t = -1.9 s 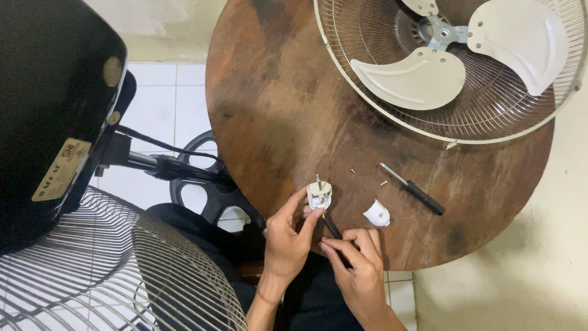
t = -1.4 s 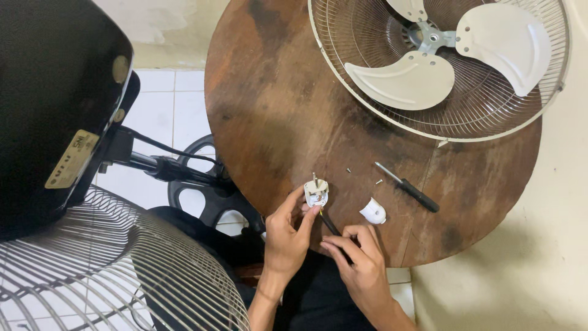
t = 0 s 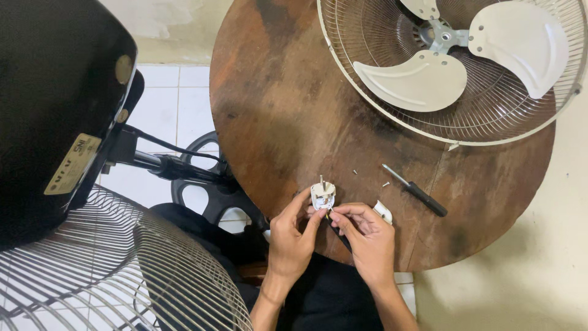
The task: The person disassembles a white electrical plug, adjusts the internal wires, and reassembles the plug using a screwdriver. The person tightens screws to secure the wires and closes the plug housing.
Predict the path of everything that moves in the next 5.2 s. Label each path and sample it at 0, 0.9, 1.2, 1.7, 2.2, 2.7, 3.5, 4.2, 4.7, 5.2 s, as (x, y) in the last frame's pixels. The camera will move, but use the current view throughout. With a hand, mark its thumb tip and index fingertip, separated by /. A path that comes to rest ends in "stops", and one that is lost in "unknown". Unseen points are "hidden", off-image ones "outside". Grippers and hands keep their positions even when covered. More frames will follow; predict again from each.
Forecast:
black-handled screwdriver: (415, 190) (415, 190) (415, 190) (415, 190) (415, 190) (415, 190) (405, 229) (379, 228) stops
right hand: (336, 216)/(336, 210) (337, 212)/(337, 206) (337, 213)/(338, 206) (338, 212)/(337, 206) (338, 211)/(336, 206) (350, 209)/(345, 204) (416, 245)/(411, 222) (385, 242)/(380, 219) (385, 244)/(380, 221) (383, 247)/(381, 228)

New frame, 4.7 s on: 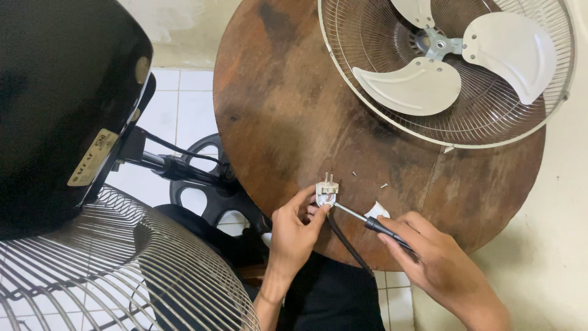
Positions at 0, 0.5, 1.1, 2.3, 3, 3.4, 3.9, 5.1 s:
black-handled screwdriver: (378, 227) (376, 228) (374, 225) (374, 233) (366, 237) stops
right hand: (385, 244)/(380, 221) (383, 247)/(382, 228) (375, 243)/(395, 231) (374, 242)/(385, 235) (368, 241)/(370, 247) (369, 240)/(369, 244) (366, 247)/(371, 246) (360, 237)/(361, 243)

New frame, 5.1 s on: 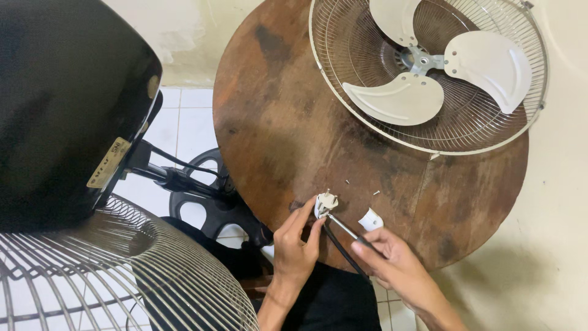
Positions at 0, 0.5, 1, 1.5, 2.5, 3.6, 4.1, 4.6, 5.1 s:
black-handled screwdriver: (362, 242) (360, 243) (361, 244) (362, 244) (362, 251) (360, 251) (358, 254) (361, 253) (365, 249)
left hand: (322, 219)/(314, 195) (320, 220)/(315, 196) (322, 221)/(317, 197) (324, 220)/(322, 198) (325, 225)/(323, 203) stops
right hand: (358, 241)/(359, 247) (357, 245)/(361, 245) (357, 252)/(367, 254) (355, 250)/(363, 251) (352, 252)/(358, 253) (356, 247)/(355, 256) (352, 253)/(360, 256) (351, 255)/(361, 255) (356, 252)/(368, 255)

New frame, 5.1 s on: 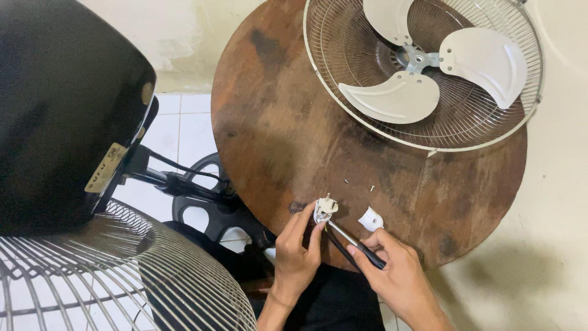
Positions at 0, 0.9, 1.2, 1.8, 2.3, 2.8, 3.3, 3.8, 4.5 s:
white electrical plug with short black cord: (325, 210) (324, 212) (323, 212) (325, 212) (323, 213) (327, 213) (327, 210) (329, 214) (312, 225)
black-handled screwdriver: (362, 248) (356, 252) (356, 250) (358, 249) (358, 253) (357, 259) (359, 243) (350, 263) (420, 231)
left hand: (321, 224)/(315, 203) (318, 226)/(313, 205) (317, 226)/(312, 205) (317, 227)/(313, 205) (318, 227)/(312, 207) (319, 228)/(316, 206) (318, 224)/(317, 204) (317, 226)/(318, 209) (316, 236)/(316, 219)
right hand: (353, 251)/(365, 253) (349, 249)/(355, 249) (345, 250)/(351, 254) (348, 247)/(353, 246) (345, 257)/(354, 252) (351, 249)/(340, 258) (347, 247)/(351, 247) (349, 253)/(342, 260) (412, 224)/(418, 210)

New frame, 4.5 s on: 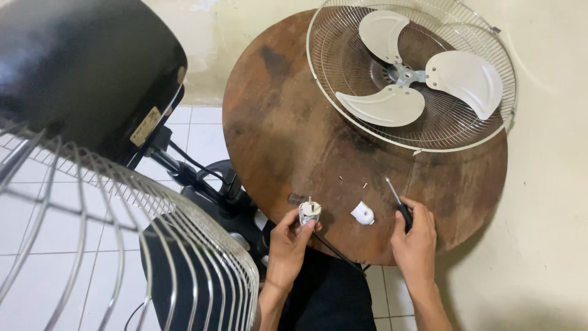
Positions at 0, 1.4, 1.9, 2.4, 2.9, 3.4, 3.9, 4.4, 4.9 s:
white electrical plug with short black cord: (310, 213) (335, 256) (344, 277) (344, 303) (359, 313) (350, 301) (362, 310) (357, 313) (358, 325)
left hand: (313, 222)/(313, 209) (338, 266)/(336, 247) (349, 289)/(351, 267) (351, 323)/(352, 283) (358, 329)/(366, 298) (352, 316)/(350, 279) (358, 329)/(361, 282) (355, 329)/(354, 285) outside/(363, 303)
right hand: (399, 212)/(404, 199) (343, 275)/(341, 246) (351, 291)/(350, 269) (355, 310)/(355, 286) (368, 312)/(371, 303) outside/(364, 297) (363, 322)/(367, 301) outside/(360, 306) outside/(366, 320)

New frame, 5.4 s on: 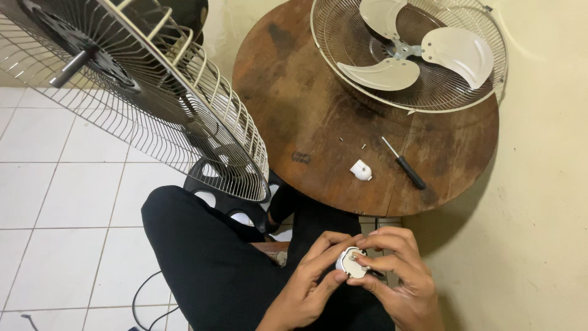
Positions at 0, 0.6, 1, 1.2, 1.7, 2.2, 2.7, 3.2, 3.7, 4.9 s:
white electrical plug with short black cord: (352, 263) (335, 247) (336, 248) (336, 247) (337, 235) (325, 193) (326, 174) (325, 168) stops
black-handled screwdriver: (404, 164) (404, 164) (404, 164) (404, 164) (404, 164) (404, 164) (387, 187) (367, 178) (364, 176) (353, 173)
left hand: (349, 271)/(361, 241) (332, 243)/(349, 235) (329, 243)/(350, 239) (331, 242)/(350, 235) (346, 236)/(351, 216) (327, 188)/(331, 183) (328, 174)/(332, 168) (329, 169)/(329, 161) (330, 170)/(327, 160) (329, 167)/(323, 156)
right hand: (350, 281)/(355, 257) (338, 264)/(344, 231) (353, 249)/(352, 245) (350, 247)/(351, 249) (352, 237)/(354, 242) (398, 192)/(414, 174) (399, 218)/(400, 206) (374, 212)/(377, 201) (371, 210)/(375, 199) (351, 202)/(365, 202)

